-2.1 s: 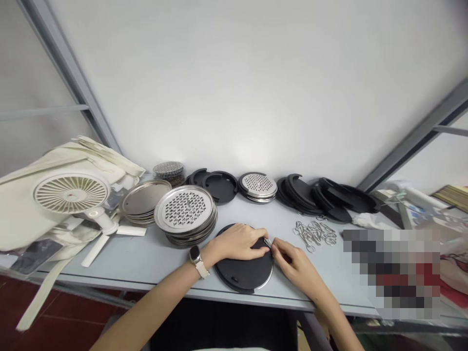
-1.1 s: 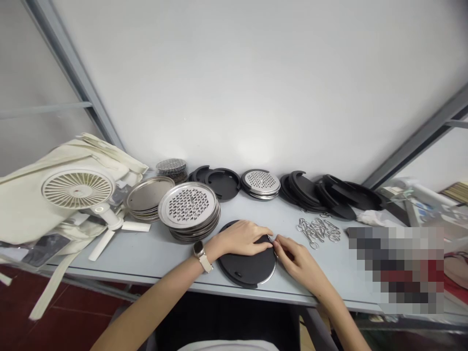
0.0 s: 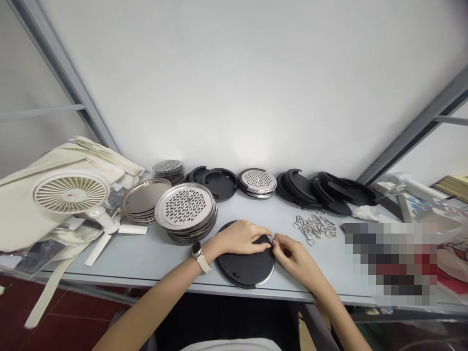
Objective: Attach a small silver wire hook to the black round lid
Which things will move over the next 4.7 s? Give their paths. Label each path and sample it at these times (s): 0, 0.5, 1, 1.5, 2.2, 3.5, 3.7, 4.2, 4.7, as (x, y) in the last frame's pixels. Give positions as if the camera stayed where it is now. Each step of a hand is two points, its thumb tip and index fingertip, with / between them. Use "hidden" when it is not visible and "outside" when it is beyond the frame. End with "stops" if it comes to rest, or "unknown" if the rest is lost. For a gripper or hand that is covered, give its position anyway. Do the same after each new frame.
small silver wire hook: (271, 238) (281, 235) (267, 234) (268, 236) (269, 237) (271, 240) (275, 239) (270, 237) (270, 237)
left hand: (269, 247)/(274, 240) (269, 245)/(267, 235) (268, 244)/(268, 230) (268, 244)/(268, 236) (268, 245)/(268, 234) (267, 246)/(264, 239) (267, 246)/(263, 240) (267, 245)/(264, 233) (267, 243)/(267, 234)
right hand: (272, 243)/(281, 255) (278, 236)/(279, 243) (272, 238)/(272, 249) (273, 240)/(276, 251) (272, 243)/(278, 254) (272, 243)/(281, 255) (274, 242)/(283, 255) (273, 240)/(277, 252) (274, 242)/(276, 252)

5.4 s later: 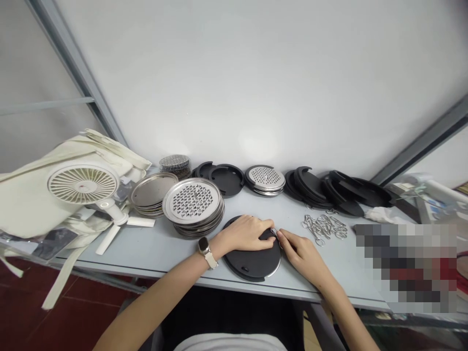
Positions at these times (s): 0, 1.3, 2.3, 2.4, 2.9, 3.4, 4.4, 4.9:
left hand: (274, 240)/(268, 232) (273, 244)/(271, 238) (276, 235)/(272, 227) (275, 230)/(270, 223) (272, 230)/(272, 230) (273, 231)/(271, 232) (277, 242)/(277, 232) (272, 242)/(276, 233)
right hand: (279, 234)/(283, 250) (278, 241)/(284, 249) (284, 235)/(281, 236) (283, 236)/(278, 238) (279, 240)/(283, 252) (278, 239)/(278, 249) (282, 240)/(284, 253) (278, 241)/(285, 253)

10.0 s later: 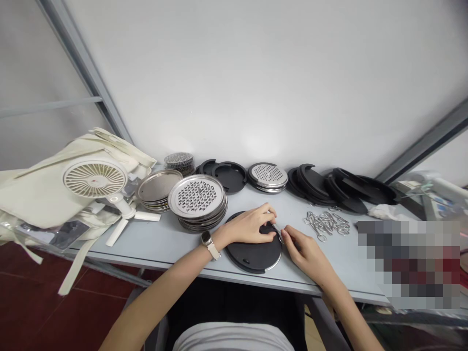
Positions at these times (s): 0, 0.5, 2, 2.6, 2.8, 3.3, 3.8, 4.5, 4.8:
left hand: (275, 236)/(278, 228) (275, 237)/(277, 228) (275, 237)/(276, 231) (273, 234)/(283, 220) (273, 233)/(283, 221) (274, 232)/(276, 228) (273, 233)/(282, 230) (276, 226)/(282, 227) (274, 223)/(278, 229)
right hand: (282, 234)/(289, 246) (283, 232)/(289, 244) (285, 232)/(291, 244) (284, 231)/(287, 241) (280, 233)/(283, 241) (278, 230)/(280, 240) (279, 234)/(282, 246) (281, 232)/(280, 240) (280, 233)/(282, 241)

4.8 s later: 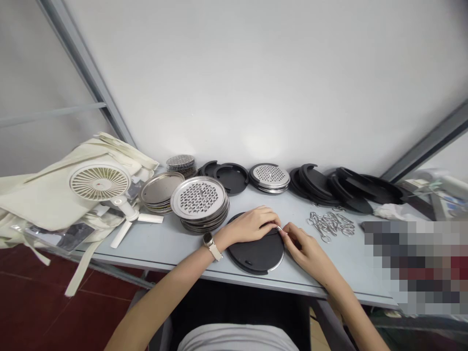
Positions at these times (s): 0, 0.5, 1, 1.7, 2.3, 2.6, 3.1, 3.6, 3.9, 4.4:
left hand: (276, 224)/(281, 230) (278, 225)/(280, 228) (276, 234)/(287, 223) (276, 235)/(288, 222) (276, 235)/(288, 225) stops

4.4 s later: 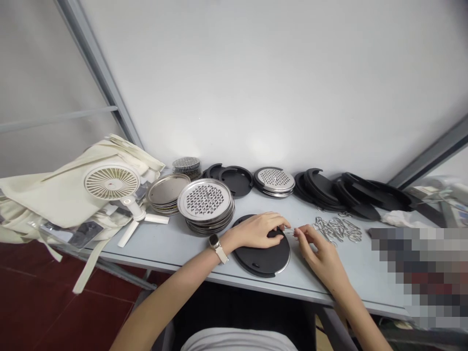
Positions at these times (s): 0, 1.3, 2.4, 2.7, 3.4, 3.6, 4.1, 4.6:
right hand: (297, 234)/(296, 239) (289, 237)/(286, 233) (291, 237)/(296, 247) (290, 236)/(293, 245) (290, 236)/(292, 247) (289, 237)/(294, 248) (289, 240)/(294, 250) (290, 243)/(293, 250)

